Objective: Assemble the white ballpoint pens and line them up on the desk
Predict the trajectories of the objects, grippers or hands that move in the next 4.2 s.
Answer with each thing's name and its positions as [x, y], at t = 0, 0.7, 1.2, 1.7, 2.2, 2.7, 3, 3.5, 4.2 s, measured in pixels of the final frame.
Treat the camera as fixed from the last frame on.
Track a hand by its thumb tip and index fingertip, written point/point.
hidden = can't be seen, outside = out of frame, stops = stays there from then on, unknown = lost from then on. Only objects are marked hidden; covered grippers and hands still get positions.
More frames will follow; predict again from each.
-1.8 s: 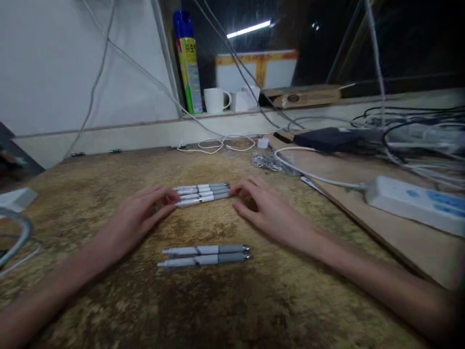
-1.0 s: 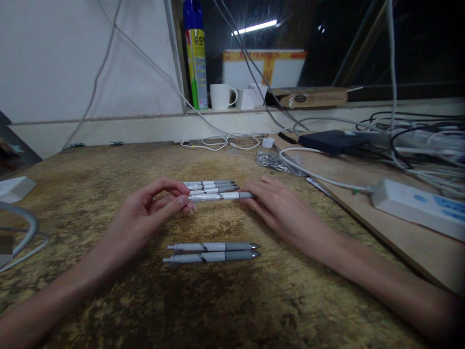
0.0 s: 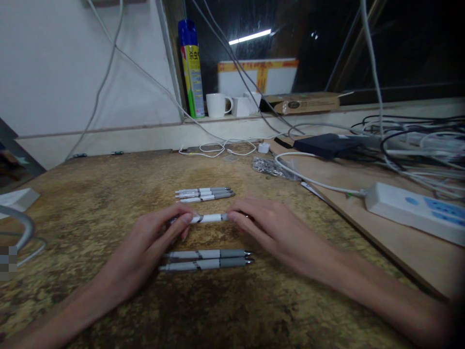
white ballpoint pen: [208, 218] [205, 223] [204, 221] [204, 219] [203, 215] [197, 203] [197, 204] [196, 205] [193, 202]
grey pen grip section: [227, 216] [233, 220] [234, 220] [235, 215] [235, 213] [245, 194] [246, 196] [248, 190] [262, 182]
left hand: [191, 220]/[188, 237] [191, 223]/[191, 239] [191, 224]/[190, 242] [191, 222]/[189, 239] [188, 215]/[187, 236] [184, 209]/[189, 205] [187, 212]/[190, 206] [189, 212]/[192, 206] [184, 209]/[188, 204]
right hand: [230, 218]/[222, 221] [223, 225]/[219, 228] [220, 229]/[218, 219] [223, 224]/[219, 217] [223, 224]/[219, 215] [235, 203]/[230, 195] [236, 202]/[231, 194] [239, 197]/[233, 189] [252, 182]/[248, 182]

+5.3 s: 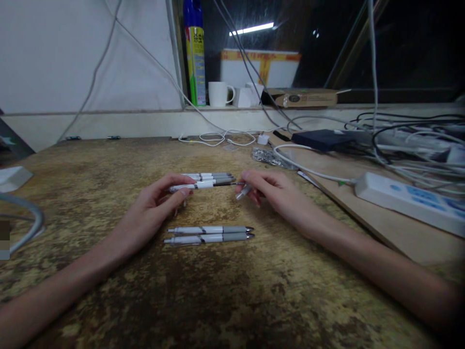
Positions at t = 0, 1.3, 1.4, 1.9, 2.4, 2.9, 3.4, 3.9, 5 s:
white ballpoint pen: [202, 184] [187, 174] [187, 173] [188, 174] [188, 176] [188, 175] [188, 176] [188, 177] [192, 179]
grey pen grip section: [245, 191] [259, 165] [258, 167] [255, 178] [256, 179] [255, 179] [253, 173] [256, 168] [259, 178]
left hand: [194, 191]/[196, 187] [174, 176]/[178, 177] [174, 177]/[178, 178] [175, 178]/[180, 180] [175, 179]/[181, 179] [176, 179]/[181, 181] stops
right hand: [240, 173]/[236, 194] [249, 167]/[245, 171] [248, 166]/[245, 174] [253, 159]/[245, 182] [253, 160]/[246, 182] [253, 159]/[245, 182] [250, 162]/[246, 178] [246, 166]/[244, 175] [256, 156]/[249, 183]

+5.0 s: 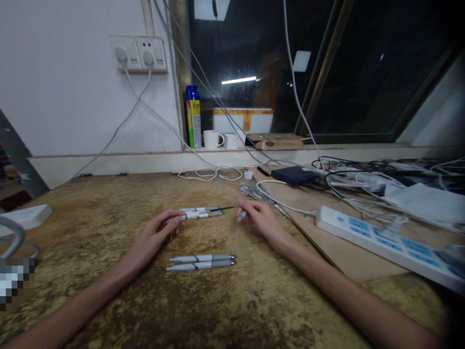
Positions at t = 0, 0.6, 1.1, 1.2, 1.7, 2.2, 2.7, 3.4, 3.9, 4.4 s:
white ballpoint pen: [192, 215] [193, 216] [197, 222] [198, 221] [199, 223] [192, 216] [196, 218] [203, 225] [206, 230] [207, 232]
grey pen grip section: [242, 215] [240, 215] [232, 218] [232, 219] [228, 227] [239, 206] [235, 208] [228, 221] [223, 229] [225, 231]
left hand: [181, 219]/[185, 217] [185, 222]/[188, 218] [189, 227]/[192, 221] [189, 228]/[191, 221] [190, 231]/[191, 225] [186, 222]/[186, 216] [189, 225]/[189, 220] [194, 231]/[195, 228] [195, 237]/[196, 232] [197, 238]/[197, 234]
right hand: [238, 199]/[236, 218] [237, 200]/[234, 217] [224, 219]/[223, 225] [223, 220]/[222, 225] [223, 217]/[221, 231] [235, 204]/[232, 205] [231, 207]/[228, 209] [222, 223]/[219, 221] [222, 221]/[217, 227] [221, 224]/[216, 226]

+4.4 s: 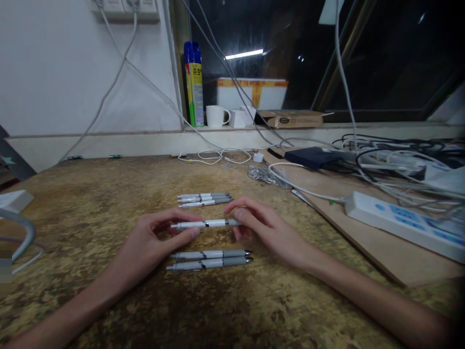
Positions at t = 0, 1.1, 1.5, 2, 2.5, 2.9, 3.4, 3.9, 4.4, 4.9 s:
white ballpoint pen: [213, 223] [212, 221] [213, 222] [213, 226] [204, 226] [198, 254] [224, 227] [262, 193] [263, 194] [260, 197]
grey pen grip section: [236, 222] [231, 220] [230, 221] [229, 226] [225, 245] [200, 299] [218, 255] [249, 212] stops
left hand: [201, 230]/[201, 225] [203, 228]/[200, 224] [203, 230]/[200, 225] [202, 234]/[200, 229] [192, 217]/[193, 203] [200, 229]/[205, 208] [198, 226]/[198, 230] [191, 220]/[192, 229] stops
right hand: [232, 213]/[224, 216] [231, 215]/[226, 216] [231, 217]/[224, 217] [230, 223]/[222, 226] [221, 245]/[221, 242] [198, 208]/[194, 203] [228, 178]/[222, 192] [289, 143]/[287, 157] [290, 141]/[286, 152] [284, 146]/[279, 154]

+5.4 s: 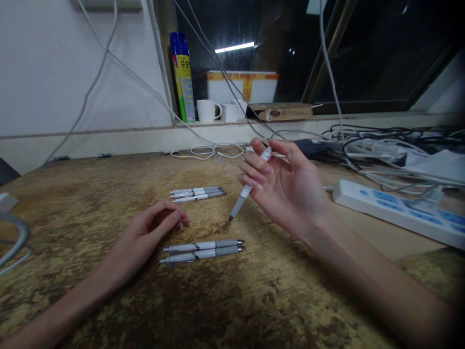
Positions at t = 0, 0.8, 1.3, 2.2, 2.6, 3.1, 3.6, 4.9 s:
white ballpoint pen: [248, 188] [250, 184] [248, 184] [246, 188] [248, 187] [249, 186] [241, 179] [204, 235]
grey pen grip section: [237, 207] [239, 202] [237, 202] [236, 204] [236, 203] [238, 203] [255, 203] [224, 234]
left hand: [183, 213]/[186, 222] [184, 215]/[188, 223] [185, 216]/[188, 224] [186, 217]/[188, 224] [186, 217]/[188, 224] [185, 217]/[188, 225] [187, 217]/[190, 221] [172, 239]/[179, 237]
right hand: [267, 132]/[263, 147] [275, 126]/[267, 141] [274, 127]/[268, 138] [269, 130]/[263, 150] [274, 128]/[264, 147] [275, 128]/[265, 146] [229, 169]/[228, 162] [219, 241]/[218, 240]

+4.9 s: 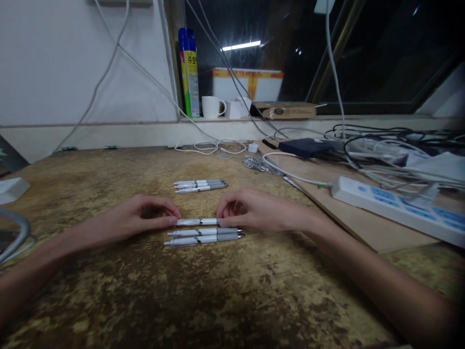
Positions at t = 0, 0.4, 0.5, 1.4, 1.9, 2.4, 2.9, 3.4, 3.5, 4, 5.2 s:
white ballpoint pen: [202, 189] [202, 189] [202, 189] [202, 189] [197, 191] [196, 195] [197, 202] [197, 204] [198, 203] [195, 200] [195, 186]
left hand: [176, 223]/[182, 223] [177, 228]/[180, 226] [176, 232]/[181, 230] [173, 203]/[176, 196] [187, 203]/[190, 192] [191, 203]/[194, 199] [189, 201]/[188, 213] [194, 207]/[199, 206] [193, 206]/[198, 205] [190, 204]/[196, 204] [184, 199]/[197, 188]
right hand: [220, 227]/[219, 227] [220, 226]/[218, 229] [220, 226]/[217, 230] [230, 192]/[225, 188] [219, 191]/[220, 190] [213, 203]/[214, 205] [218, 202]/[214, 205] [210, 200]/[209, 206] [210, 202]/[210, 208] [205, 204]/[205, 201] [214, 187]/[206, 185]

